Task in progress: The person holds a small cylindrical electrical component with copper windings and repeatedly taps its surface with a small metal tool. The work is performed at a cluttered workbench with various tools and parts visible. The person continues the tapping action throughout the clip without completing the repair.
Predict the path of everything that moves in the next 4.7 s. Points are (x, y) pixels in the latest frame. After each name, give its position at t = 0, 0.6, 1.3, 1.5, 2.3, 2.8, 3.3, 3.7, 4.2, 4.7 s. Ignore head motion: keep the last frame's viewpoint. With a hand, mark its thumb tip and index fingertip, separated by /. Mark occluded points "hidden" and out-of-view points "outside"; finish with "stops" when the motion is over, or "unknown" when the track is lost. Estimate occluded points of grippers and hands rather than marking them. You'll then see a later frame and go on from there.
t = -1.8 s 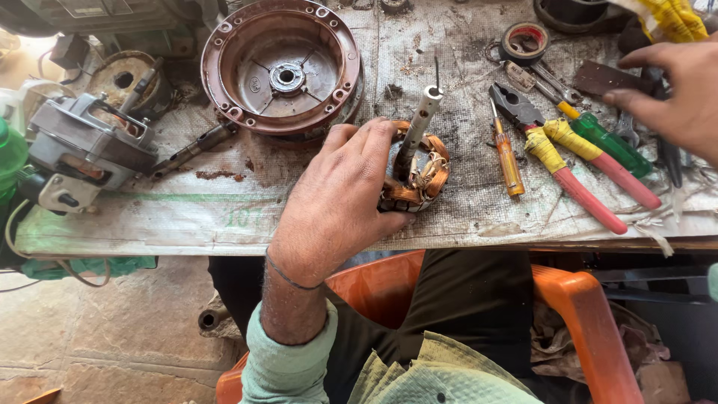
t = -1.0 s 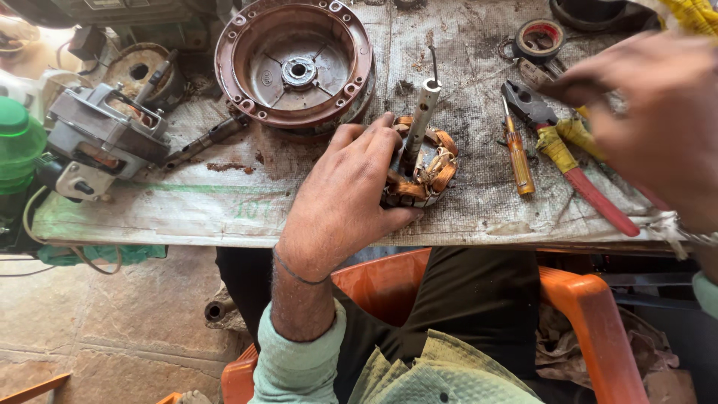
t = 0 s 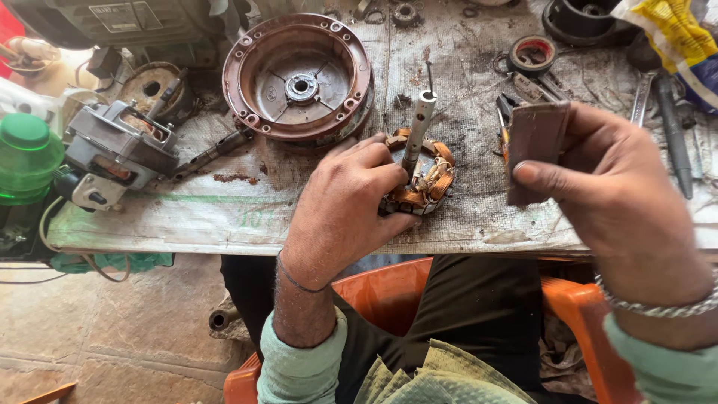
copper-wound stator with metal shaft: (414, 173) (419, 174) (418, 167) (417, 163) (416, 136) (407, 138) (426, 172) (430, 172) (436, 179) (439, 185)
folded dark brown sandpaper: (537, 151) (552, 114) (569, 135) (623, 92) (601, 96) (517, 147) (508, 152) (490, 171) (497, 173) (505, 169)
screwdriver with amber handle: (504, 137) (504, 137) (504, 137) (504, 137) (565, 137) (571, 133) (580, 129) stops
left hand: (409, 224)/(396, 190) (413, 229)/(400, 187) (421, 212)/(405, 166) (423, 204)/(410, 142) (435, 159)/(441, 113) (427, 159)/(430, 113) (460, 192)/(436, 146) (458, 192)/(440, 145) (467, 200)/(447, 156) (465, 202)/(443, 158)
right hand: (524, 174)/(522, 129) (569, 123)/(536, 138) (562, 158)/(564, 128) (593, 129)/(587, 113) (560, 144)/(581, 96) (511, 164)/(553, 107) (502, 160)/(510, 140) (491, 180)/(494, 162) (494, 181)/(501, 161) (500, 168)/(509, 155)

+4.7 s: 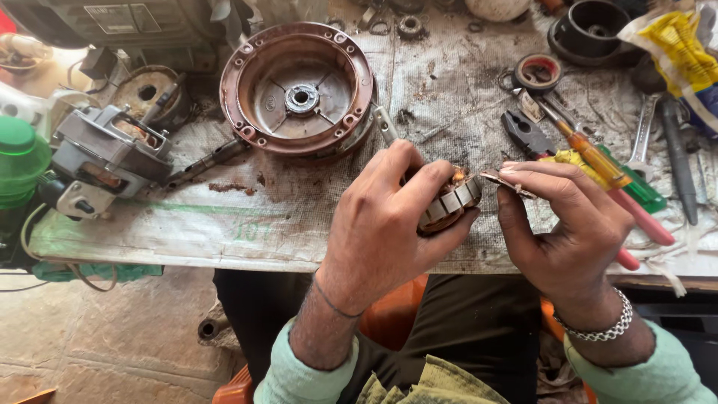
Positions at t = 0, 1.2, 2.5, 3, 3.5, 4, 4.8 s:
copper-wound stator with metal shaft: (440, 200) (454, 202) (459, 200) (460, 202) (462, 208) (463, 207) (464, 201)
folded dark brown sandpaper: (507, 185) (496, 199) (490, 196) (493, 214) (497, 216) (499, 210) (502, 191)
left hand: (466, 217)/(445, 173) (477, 222)/(473, 166) (484, 216)/(474, 163) (482, 218)/(474, 161) (495, 224)/(481, 166) (480, 215)/(477, 169) (493, 214)/(479, 161)
right hand: (502, 184)/(512, 172) (503, 196)/(501, 191) (513, 200)/(497, 190) (486, 226)/(495, 204) (498, 223)/(486, 213) (510, 211)/(488, 205) (510, 201)/(499, 191)

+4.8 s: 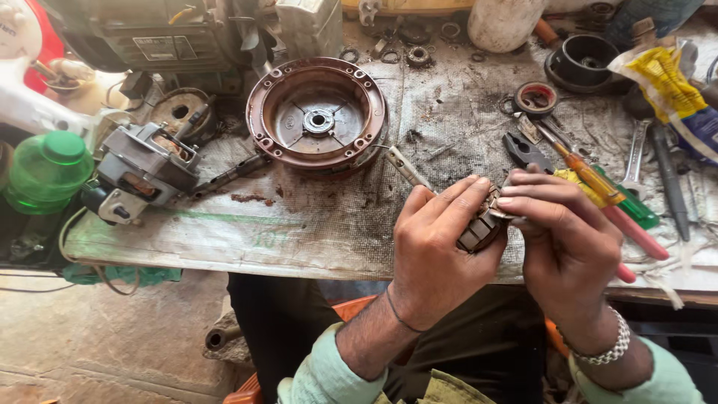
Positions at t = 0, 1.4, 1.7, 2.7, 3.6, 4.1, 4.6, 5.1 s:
folded dark brown sandpaper: (505, 206) (512, 194) (513, 191) (505, 203) (509, 210) (546, 182) (575, 172) (567, 170)
left hand: (496, 228)/(483, 178) (502, 226)/(462, 167) (495, 222)/(464, 173) (491, 220)/(462, 170) (492, 225)/(470, 175) (499, 228)/(476, 176) (502, 224)/(473, 175) (498, 222)/(471, 173)
right hand: (512, 216)/(501, 206) (509, 194)/(508, 174) (512, 197)/(511, 175) (511, 202)/(504, 185) (523, 204)/(509, 193) (548, 183)/(539, 175) (592, 172)/(599, 154) (580, 170)/(593, 157)

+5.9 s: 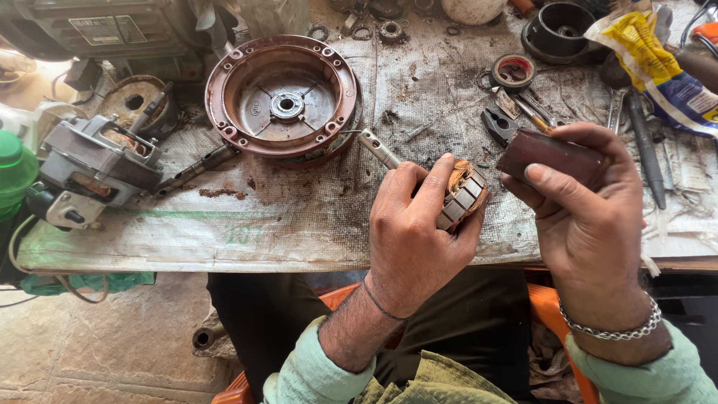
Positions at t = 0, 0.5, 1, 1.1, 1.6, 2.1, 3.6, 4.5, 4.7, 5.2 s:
folded dark brown sandpaper: (552, 160) (510, 197) (504, 198) (492, 209) hidden hidden hidden hidden hidden hidden
left hand: (481, 200)/(448, 155) (477, 207)/(454, 151) (480, 209)/(460, 156) (477, 211)/(460, 157) (471, 215)/(464, 160) (473, 207)/(454, 158) (477, 217)/(466, 165) (474, 214)/(462, 158) (468, 220)/(463, 158) (478, 208)/(464, 165)
right hand: (537, 170)/(561, 133) (491, 198)/(493, 175) (490, 200)/(487, 177) (491, 201)/(482, 184) (505, 213)/(475, 203) (499, 195)/(480, 182) (499, 210)/(479, 202) (501, 209)/(481, 198) (499, 213)/(475, 203) (501, 203)/(480, 190)

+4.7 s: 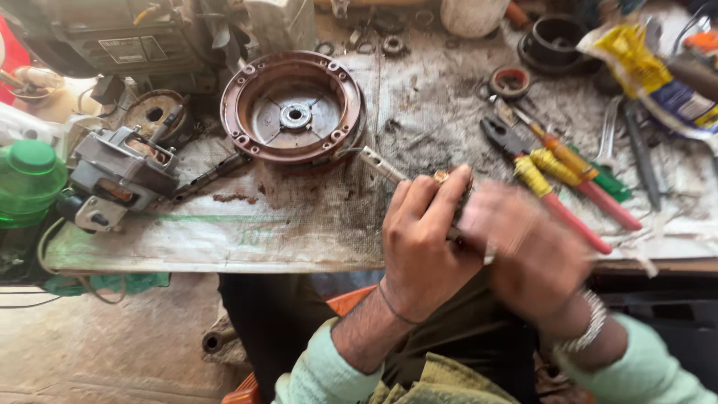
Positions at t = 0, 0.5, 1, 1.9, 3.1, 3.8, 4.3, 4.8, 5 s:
folded dark brown sandpaper: hidden hidden hidden hidden (488, 236) (486, 184) (485, 195) hidden hidden
left hand: (470, 224)/(464, 165) (479, 212)/(465, 171) (476, 230)/(463, 170) (483, 226)/(466, 172) (465, 219)/(458, 172) (470, 217)/(452, 160) (478, 208)/(453, 164) (467, 221)/(454, 167) (479, 217)/(459, 173)
right hand: (500, 217)/(476, 207) (502, 207)/(481, 195) (490, 223)/(469, 213) (487, 237)/(465, 223) (512, 215)/(482, 203) (503, 187)/(490, 167) (498, 190)/(484, 172) (490, 212)/(479, 201) (518, 206)/(494, 193)

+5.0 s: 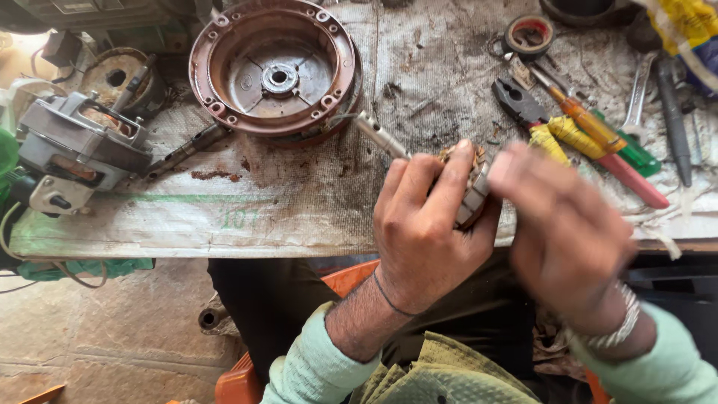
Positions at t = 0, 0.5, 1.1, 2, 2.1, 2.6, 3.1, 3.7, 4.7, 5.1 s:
folded dark brown sandpaper: hidden hidden (504, 222) (502, 225) (499, 230) (499, 225) (500, 219) hidden (492, 169) (493, 165)
left hand: (485, 193)/(465, 145) (489, 201)/(467, 144) (480, 201)/(469, 140) (476, 203)/(464, 144) (478, 208)/(466, 144) (488, 198)/(465, 148) (481, 199)/(467, 142) (484, 188)/(463, 140) (486, 184)/(464, 129) (487, 178)/(465, 133)
right hand: (528, 182)/(503, 167) (504, 211)/(478, 204) (523, 197)/(501, 186) (522, 203)/(493, 193) (516, 205)/(487, 199) (520, 179)/(499, 173) (522, 194)/(500, 187) (520, 181)/(496, 168) (509, 161)/(496, 151) (508, 156)/(499, 149)

